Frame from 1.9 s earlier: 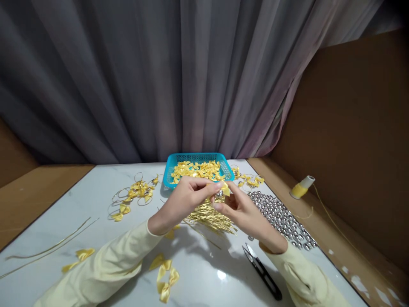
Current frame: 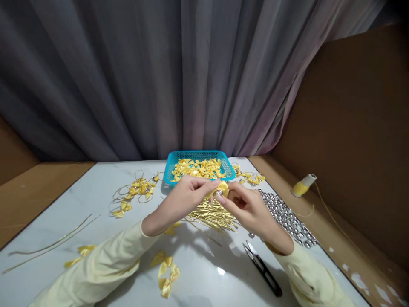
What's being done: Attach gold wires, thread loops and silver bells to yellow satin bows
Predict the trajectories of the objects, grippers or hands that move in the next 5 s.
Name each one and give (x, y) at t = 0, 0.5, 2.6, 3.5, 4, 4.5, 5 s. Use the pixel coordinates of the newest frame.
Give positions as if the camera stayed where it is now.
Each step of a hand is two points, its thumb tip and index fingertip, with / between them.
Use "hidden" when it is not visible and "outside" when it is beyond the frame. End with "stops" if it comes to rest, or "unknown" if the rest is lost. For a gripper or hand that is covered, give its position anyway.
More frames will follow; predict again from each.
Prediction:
yellow satin bow with silver bell: (221, 188) (222, 191) (207, 229) (199, 211) (200, 214) (210, 230) (206, 222)
thin gold thread: hidden hidden hidden hidden (204, 277) (215, 248) hidden
left hand: (223, 182)/(201, 200) (224, 183)/(213, 206) (205, 229)/(203, 245) (196, 209)/(197, 215) (197, 212)/(197, 221) (205, 228)/(209, 230) (198, 221)/(199, 227)
right hand: (220, 200)/(225, 203) (227, 190)/(231, 202) (207, 235)/(207, 249) (197, 272)/(202, 297) (207, 301)/outside (223, 232)/(225, 234) (239, 218)/(239, 222)

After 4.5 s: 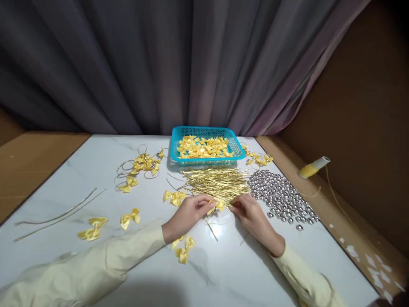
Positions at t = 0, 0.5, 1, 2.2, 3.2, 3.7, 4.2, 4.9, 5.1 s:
yellow satin bow with silver bell: (218, 205) (215, 197) stops
thin gold thread: (224, 220) hidden hidden hidden (225, 212) (222, 212) (223, 210) (221, 208) (213, 207)
left hand: (216, 203)/(219, 204) (210, 196)/(210, 201) (218, 223)/(199, 232) (228, 230)/(204, 241) (216, 209)/(224, 209) (217, 207)/(219, 207) (217, 206)/(224, 207) (218, 207)/(223, 202) (217, 207)/(221, 203)
right hand: (231, 206)/(233, 208) (252, 194)/(250, 197) (248, 194)/(247, 198) (263, 195)/(259, 195) (241, 211)/(237, 208) (234, 212)/(229, 205) (237, 204)/(233, 198) (235, 206)/(230, 202) (235, 207)/(229, 204)

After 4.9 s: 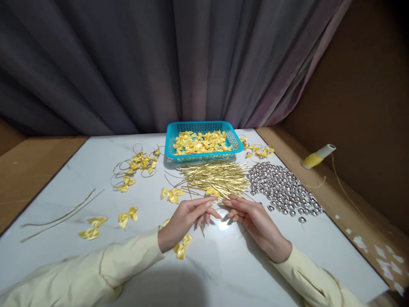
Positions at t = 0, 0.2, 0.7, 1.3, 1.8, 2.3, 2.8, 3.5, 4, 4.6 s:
thin gold thread: (217, 204) (208, 204) (218, 207) (222, 214) (223, 215) (221, 218) (221, 220) (219, 236) (217, 238) (217, 240)
left hand: (212, 203)/(219, 198) (212, 203)/(216, 199) (212, 204)/(219, 210) (221, 220)/(220, 233) (221, 219)/(216, 235) (221, 219)/(218, 233) (221, 221)/(222, 230) (218, 234)/(214, 241) (219, 226)/(214, 245) (220, 229)/(211, 244)
right hand: (231, 202)/(226, 198) (231, 203)/(226, 200) (231, 203)/(226, 200) (232, 213)/(220, 202) (232, 218)/(225, 197) (230, 222)/(215, 207) (227, 220)/(219, 200) (221, 225)/(223, 237) (222, 234)/(221, 241) (223, 238)/(219, 240)

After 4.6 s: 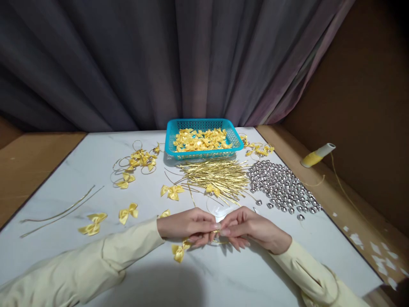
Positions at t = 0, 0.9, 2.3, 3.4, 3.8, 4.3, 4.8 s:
right hand: (222, 234)/(218, 236) (222, 233)/(218, 235) (223, 227)/(218, 238) (221, 236)/(219, 243) (219, 240)/(218, 248) (220, 235)/(223, 250) (221, 234)/(222, 249)

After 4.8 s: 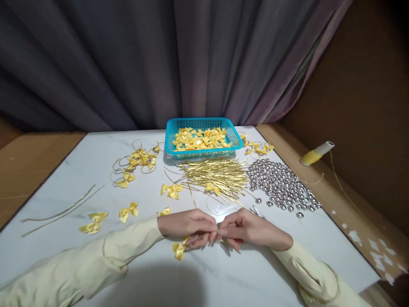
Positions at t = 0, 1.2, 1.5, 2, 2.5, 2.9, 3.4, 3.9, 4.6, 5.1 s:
thin gold thread: (219, 236) (219, 220) (221, 220) (219, 219) (220, 220) (219, 221) (219, 221) (223, 215) (221, 202) (223, 203)
left hand: (218, 228)/(211, 244) (214, 211)/(215, 225) (214, 212)/(216, 224) (214, 211)/(217, 226) (214, 211)/(216, 225) (215, 212)/(217, 226) (216, 210)/(217, 228) (211, 185)/(207, 184) (213, 192)/(204, 187) (212, 192)/(212, 190)
right hand: (221, 232)/(222, 247) (225, 217)/(215, 215) (226, 217)/(219, 215) (229, 219)/(219, 216) (228, 219)/(218, 212) (228, 219)/(218, 215) (230, 220)/(218, 220) (226, 206)/(224, 217) (231, 196)/(232, 208) (237, 196)/(239, 208)

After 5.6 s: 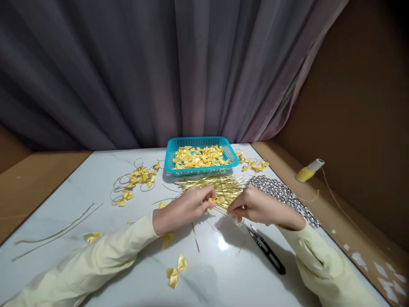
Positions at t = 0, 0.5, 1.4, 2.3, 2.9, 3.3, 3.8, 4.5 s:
yellow satin bow with silver bell: (214, 201) (221, 210) (226, 207) (226, 212) (225, 217) (227, 215) (228, 217) (228, 221)
thin gold thread: (227, 215) (226, 220) (230, 220) (231, 223) (232, 223) (234, 227) (234, 228) (234, 230)
left hand: (215, 201)/(215, 204) (221, 212)/(223, 217) (221, 212)/(227, 220) (226, 220)/(227, 224) (223, 216)/(222, 226) (223, 215)/(222, 223) (224, 218)/(225, 225) (222, 222)/(224, 229)
right hand: (233, 211)/(235, 225) (232, 214)/(229, 226) (234, 210)/(229, 220) (235, 213)/(228, 222) (233, 213)/(228, 220) (233, 215)/(232, 203) (232, 219)/(234, 208) (230, 227)/(236, 227)

